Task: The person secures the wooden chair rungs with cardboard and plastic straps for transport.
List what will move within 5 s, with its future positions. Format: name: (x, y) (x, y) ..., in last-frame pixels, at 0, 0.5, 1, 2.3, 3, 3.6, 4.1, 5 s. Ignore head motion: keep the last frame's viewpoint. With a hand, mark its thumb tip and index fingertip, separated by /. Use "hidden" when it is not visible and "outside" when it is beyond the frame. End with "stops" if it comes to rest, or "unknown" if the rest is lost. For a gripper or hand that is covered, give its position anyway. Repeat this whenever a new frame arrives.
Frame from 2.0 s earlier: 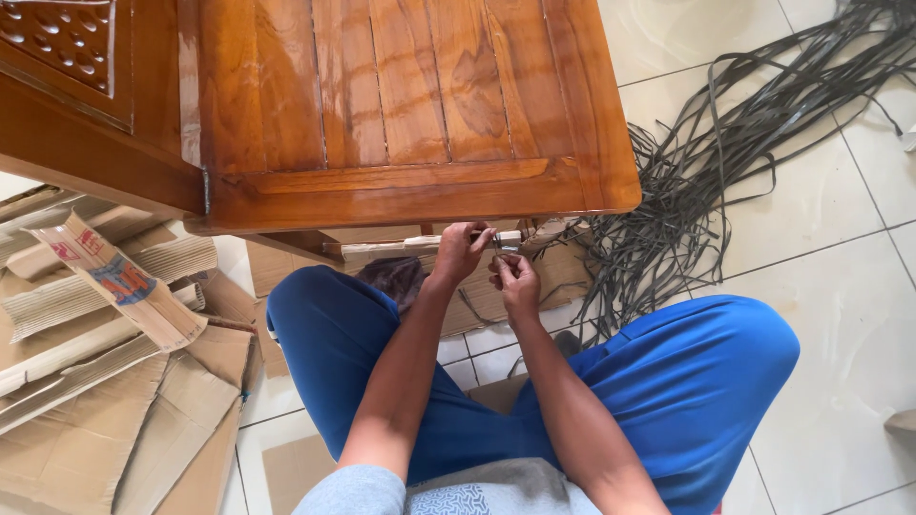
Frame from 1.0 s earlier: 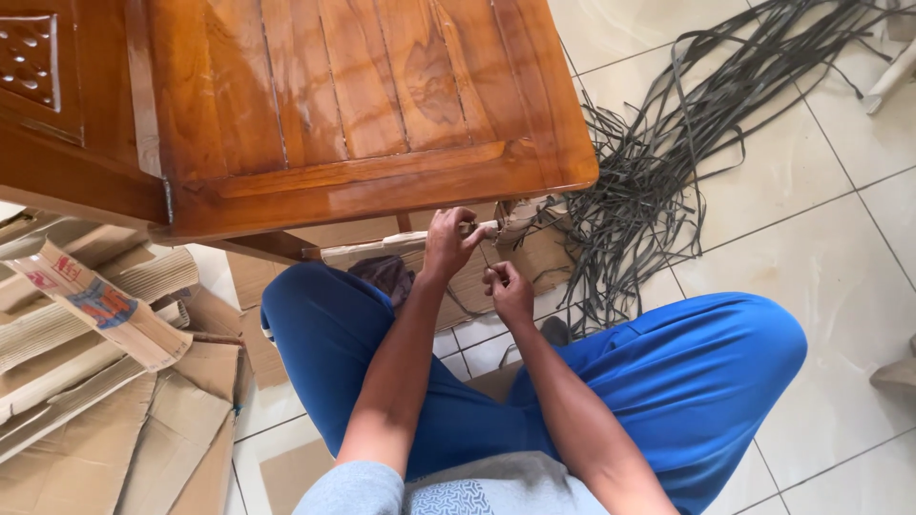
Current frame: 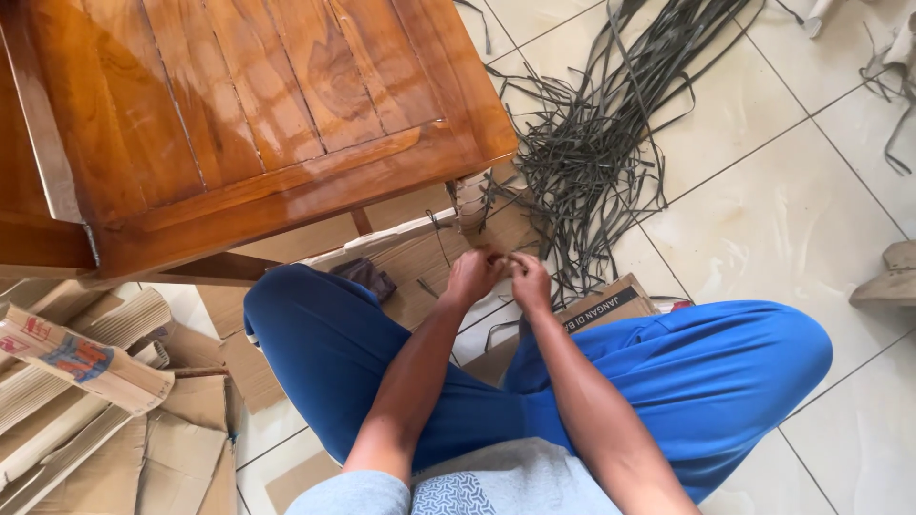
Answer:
short black plastic strap: hidden (558, 250) (551, 262) (428, 334) (412, 282) (407, 277) (404, 280) (396, 271)
left hand: (503, 262)/(500, 255) (486, 270)/(488, 268) (493, 303)/(491, 286) (378, 252)/(377, 235) (378, 251)/(372, 233) (383, 225)/(370, 222) (383, 231)/(373, 230) (376, 229)/(367, 227)
right hand: (517, 261)/(517, 254) (558, 252)/(564, 248) (549, 260)/(555, 258) (411, 302)/(412, 301) (407, 253)/(402, 249) (404, 255)/(401, 253) (399, 260)/(394, 254) (396, 269)/(389, 262)

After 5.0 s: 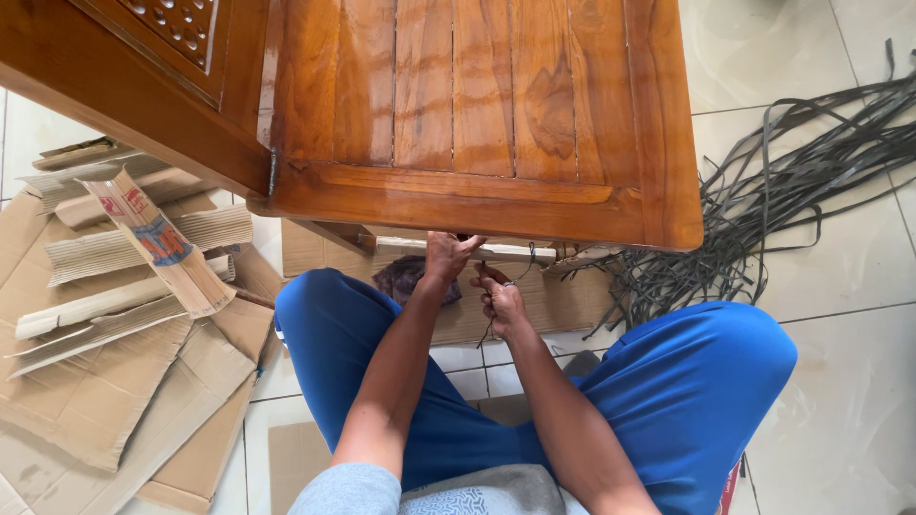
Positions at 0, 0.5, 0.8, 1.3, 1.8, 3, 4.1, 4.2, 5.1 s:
short black plastic strap: (484, 279) (484, 276) (484, 272) (477, 261) (485, 246) (484, 255) (485, 251) stops
right hand: (482, 275)/(476, 266) (483, 277)/(476, 269) (483, 277)/(476, 270) (473, 271)/(473, 280) (497, 222)/(493, 224) (491, 261)/(493, 241) (484, 268)/(482, 270) (483, 269)/(482, 271) (486, 264)/(491, 267)

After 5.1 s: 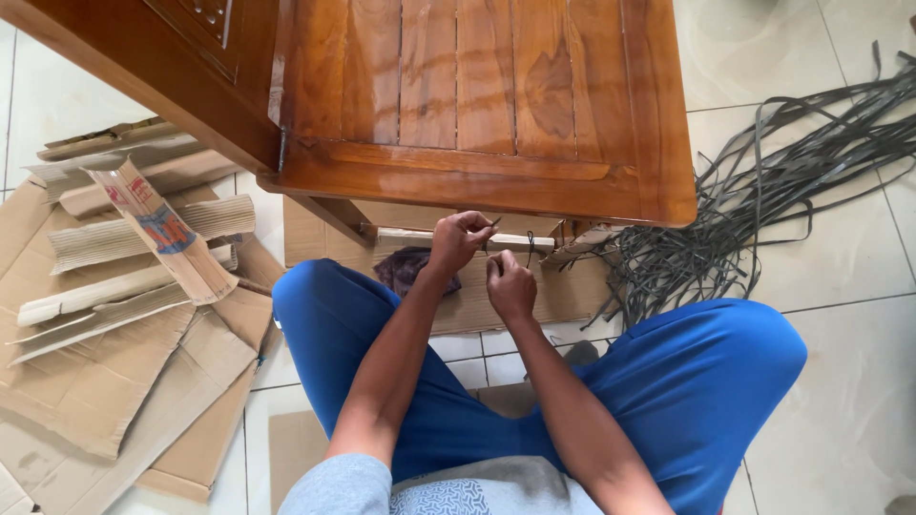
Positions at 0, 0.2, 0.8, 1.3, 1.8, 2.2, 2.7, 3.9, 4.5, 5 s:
left hand: (494, 229)/(488, 228) (495, 226)/(489, 225) (502, 243)/(497, 238) (489, 241)/(496, 231) (490, 244)/(490, 241) (491, 243)/(490, 242) (494, 246)/(491, 242) (490, 242)/(491, 238) (487, 234)/(491, 229) (474, 220)/(478, 213)
right hand: (488, 260)/(493, 263) (492, 254)/(499, 257) (484, 260)/(486, 246) (491, 250)/(494, 246) (491, 250)/(495, 248) (491, 257)/(494, 255) (497, 245)/(502, 243) (498, 243)/(498, 239) (497, 247)/(498, 244) (492, 253)/(489, 253)

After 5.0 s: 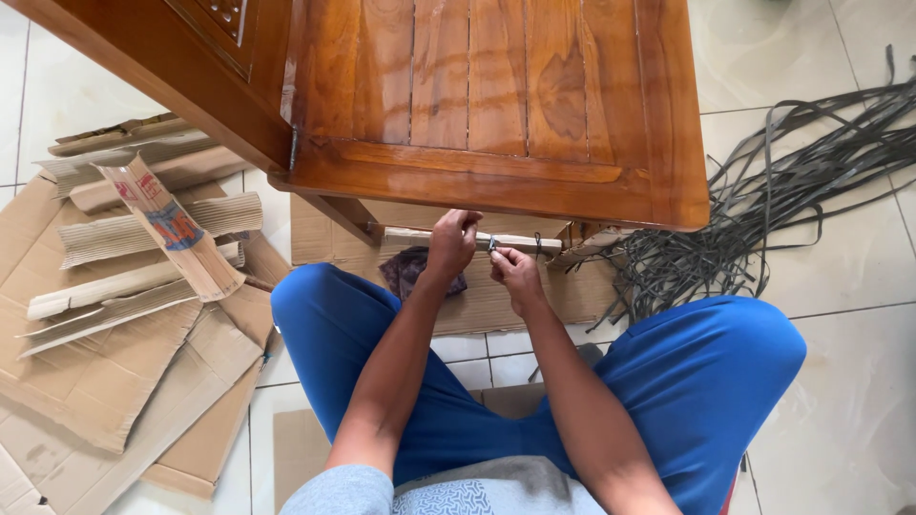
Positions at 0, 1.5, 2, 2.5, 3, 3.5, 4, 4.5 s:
left hand: (475, 220)/(479, 214) (487, 228)/(479, 230) (483, 225)/(476, 227) (491, 227)/(488, 224) (491, 238)/(487, 217) stops
right hand: (493, 253)/(490, 253) (491, 253)/(495, 258) (488, 258)/(493, 261) (491, 257)/(490, 261) (494, 256)/(491, 260) (492, 257)/(492, 264) (513, 258)/(503, 253) (492, 254)/(493, 247)

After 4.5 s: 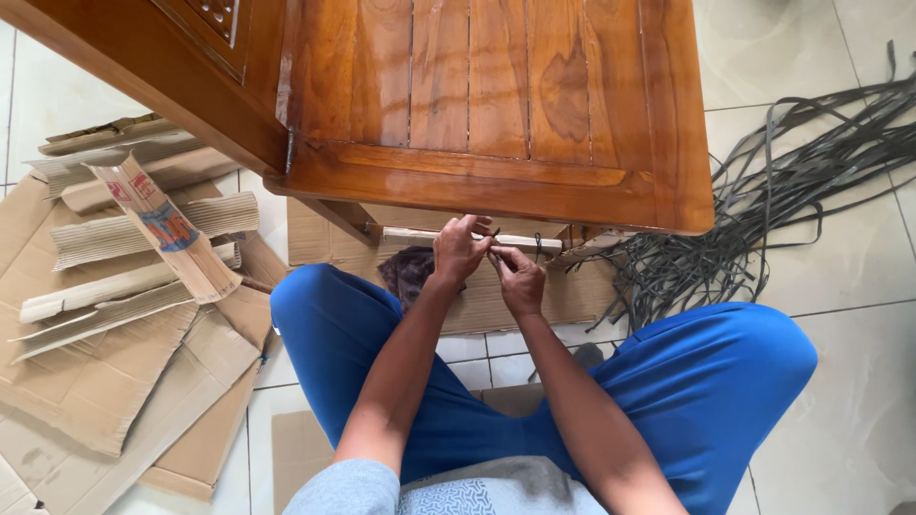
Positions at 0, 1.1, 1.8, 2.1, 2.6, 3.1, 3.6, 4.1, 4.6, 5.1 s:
right hand: (491, 253)/(493, 246) (497, 249)/(495, 243) (500, 238)/(513, 232) (498, 237)/(504, 236) (496, 239)/(499, 238) (498, 239)/(503, 236) (495, 245)/(495, 238) stops

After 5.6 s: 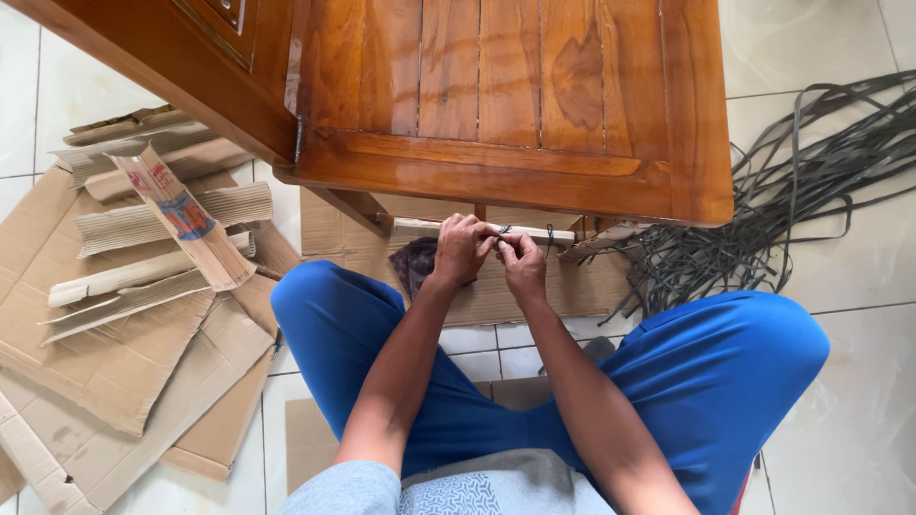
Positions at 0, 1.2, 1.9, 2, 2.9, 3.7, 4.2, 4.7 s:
short black plastic strap: hidden hidden hidden hidden hidden (625, 291) (606, 286) (618, 273)
left hand: (494, 239)/(493, 234) (491, 237)/(488, 231) (498, 232)/(491, 231) (500, 228)/(493, 229) (591, 293)/(585, 290) (586, 301)/(584, 296) (579, 300)/(579, 291) (571, 293)/(570, 285)
right hand: (501, 241)/(499, 239) (500, 252)/(510, 249) (506, 265)/(513, 260) (510, 265)/(516, 261) (603, 292)/(610, 289) (618, 293)/(618, 288) (635, 291)/(637, 285) (661, 274)/(674, 259)

